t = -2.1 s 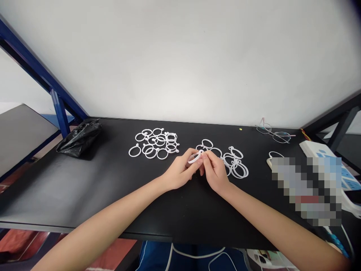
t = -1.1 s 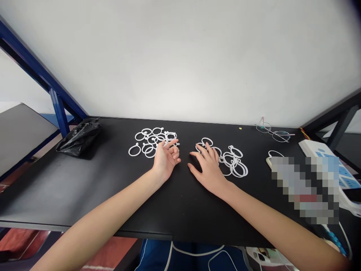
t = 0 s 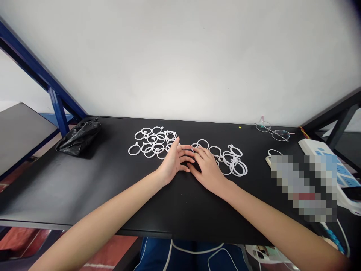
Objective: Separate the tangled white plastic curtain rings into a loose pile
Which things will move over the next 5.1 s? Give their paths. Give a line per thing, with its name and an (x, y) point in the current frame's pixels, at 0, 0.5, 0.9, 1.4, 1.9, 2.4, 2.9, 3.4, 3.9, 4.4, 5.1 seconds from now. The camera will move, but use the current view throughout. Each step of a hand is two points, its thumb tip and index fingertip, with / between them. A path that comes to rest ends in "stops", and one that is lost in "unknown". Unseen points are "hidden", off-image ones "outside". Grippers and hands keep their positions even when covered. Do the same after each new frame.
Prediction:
white plastic curtain ring: (202, 145) (202, 144) (202, 145) (204, 143) (201, 144) (199, 145) (197, 150) (196, 152) (198, 150) (196, 150) (195, 152)
left hand: (180, 137)/(192, 148) (183, 138)/(192, 148) (188, 146)/(192, 150) (193, 150)/(195, 152) (193, 151)/(195, 155) (193, 149)/(195, 154) (193, 150)/(193, 157) (193, 151)/(194, 152) (194, 159)/(197, 157) (195, 156)/(197, 158) (198, 165)/(195, 149)
right hand: (190, 163)/(187, 155) (190, 162)/(186, 151) (190, 162)/(187, 153) (193, 159)/(191, 149) (194, 159)/(191, 150) (197, 158)/(191, 152) (197, 157)/(191, 157) (198, 159)/(193, 159) stops

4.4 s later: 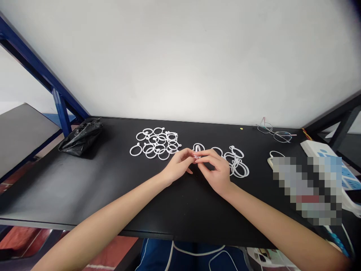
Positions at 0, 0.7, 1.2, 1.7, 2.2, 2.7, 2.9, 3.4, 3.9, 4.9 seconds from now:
white plastic curtain ring: (198, 151) (197, 154) (194, 158) (192, 158) (192, 157) (192, 159) stops
left hand: (196, 158)/(198, 159) (199, 166)/(197, 150) (202, 163)/(200, 154) (204, 164)/(201, 156) (203, 157)/(202, 158) (200, 154)/(201, 162) (199, 153)/(199, 162) (199, 153)/(193, 165) (198, 153)/(194, 167) (200, 157)/(197, 171)
right hand: (200, 159)/(195, 164) (200, 159)/(196, 163) (200, 160)/(198, 158) (201, 159)/(200, 155) (201, 158)/(201, 154) (204, 157)/(204, 172) (205, 156)/(203, 171) (202, 158)/(203, 172) (202, 159)/(202, 172) (206, 154)/(204, 168)

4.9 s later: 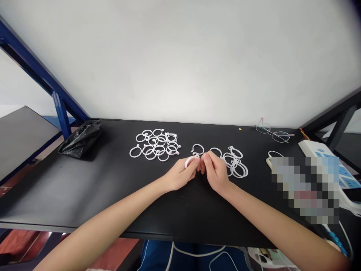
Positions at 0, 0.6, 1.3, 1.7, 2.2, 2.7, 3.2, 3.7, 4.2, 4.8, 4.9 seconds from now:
white plastic curtain ring: (192, 161) (172, 150) hidden hidden hidden hidden hidden hidden hidden hidden hidden
white plastic curtain ring: (198, 149) (198, 149) (198, 154) (196, 159) (199, 162) (197, 154) (196, 155) stops
left hand: (199, 157)/(196, 171) (182, 142)/(184, 148) (160, 139)/(172, 139) (168, 138)/(178, 141) (183, 142)/(188, 147) (188, 148)/(190, 151) (191, 152)/(192, 153) (195, 167)/(200, 150) (199, 164)/(201, 147) stops
right hand: (205, 155)/(203, 168) (202, 156)/(202, 152) (194, 162)/(193, 152) (193, 163)/(192, 154) (193, 160)/(189, 153) (197, 160)/(192, 159) (197, 159)/(192, 156) (196, 160)/(195, 160) (199, 160)/(196, 158) stops

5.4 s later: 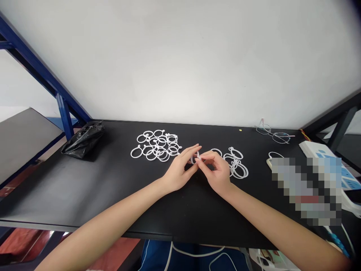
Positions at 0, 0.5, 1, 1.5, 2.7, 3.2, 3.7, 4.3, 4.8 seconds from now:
white plastic curtain ring: (195, 158) (195, 159) (197, 160) (194, 159) (194, 160) (190, 160) (187, 159) (171, 141) (172, 139)
left hand: (197, 164)/(204, 148) (203, 166)/(200, 154) (201, 160)/(207, 160) (196, 153)/(199, 163) (201, 162)/(200, 162) (197, 157)/(200, 164) (195, 157)/(196, 151) (174, 141)/(179, 149) (163, 135)/(171, 147)
right hand: (199, 160)/(199, 160) (199, 160)/(202, 163) (205, 157)/(206, 160) (203, 155)/(203, 164) (202, 154)/(205, 166) (197, 157)/(201, 169) (196, 157)/(201, 169) (195, 158)/(198, 169) (195, 160)/(197, 170)

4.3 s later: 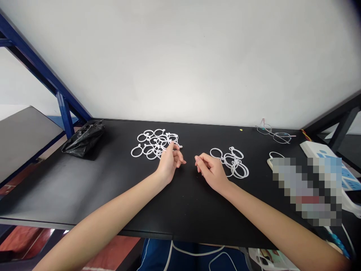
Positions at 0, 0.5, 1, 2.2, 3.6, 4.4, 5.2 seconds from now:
white plastic curtain ring: (216, 154) (216, 154) (216, 154) (200, 158) (196, 154) (187, 154) (189, 157)
left hand: (174, 140)/(179, 149) (164, 135)/(172, 147) (179, 140)/(178, 150) (190, 152)/(189, 152) (193, 150)/(194, 153) (190, 147)/(192, 150) (188, 146)/(193, 149)
right hand: (196, 158)/(199, 169) (195, 160)/(198, 169) (193, 164)/(193, 155) (196, 162)/(192, 166) (197, 163)/(193, 169) (197, 161)/(194, 162) (201, 159)/(198, 161)

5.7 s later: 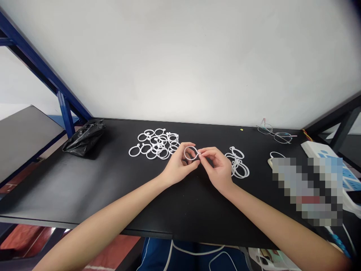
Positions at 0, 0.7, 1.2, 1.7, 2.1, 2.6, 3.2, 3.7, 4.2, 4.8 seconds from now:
left hand: (201, 160)/(196, 147) (200, 156)/(196, 154) (199, 155)/(198, 155) (197, 154)/(195, 162) (197, 154)/(195, 162) (197, 154)/(195, 163) (197, 154)/(195, 164) (198, 154)/(195, 164) (198, 153)/(196, 163) (203, 159)/(198, 162)
right hand: (202, 156)/(201, 158) (202, 155)/(203, 157) (202, 155)/(200, 163) (201, 157)/(201, 166) stops

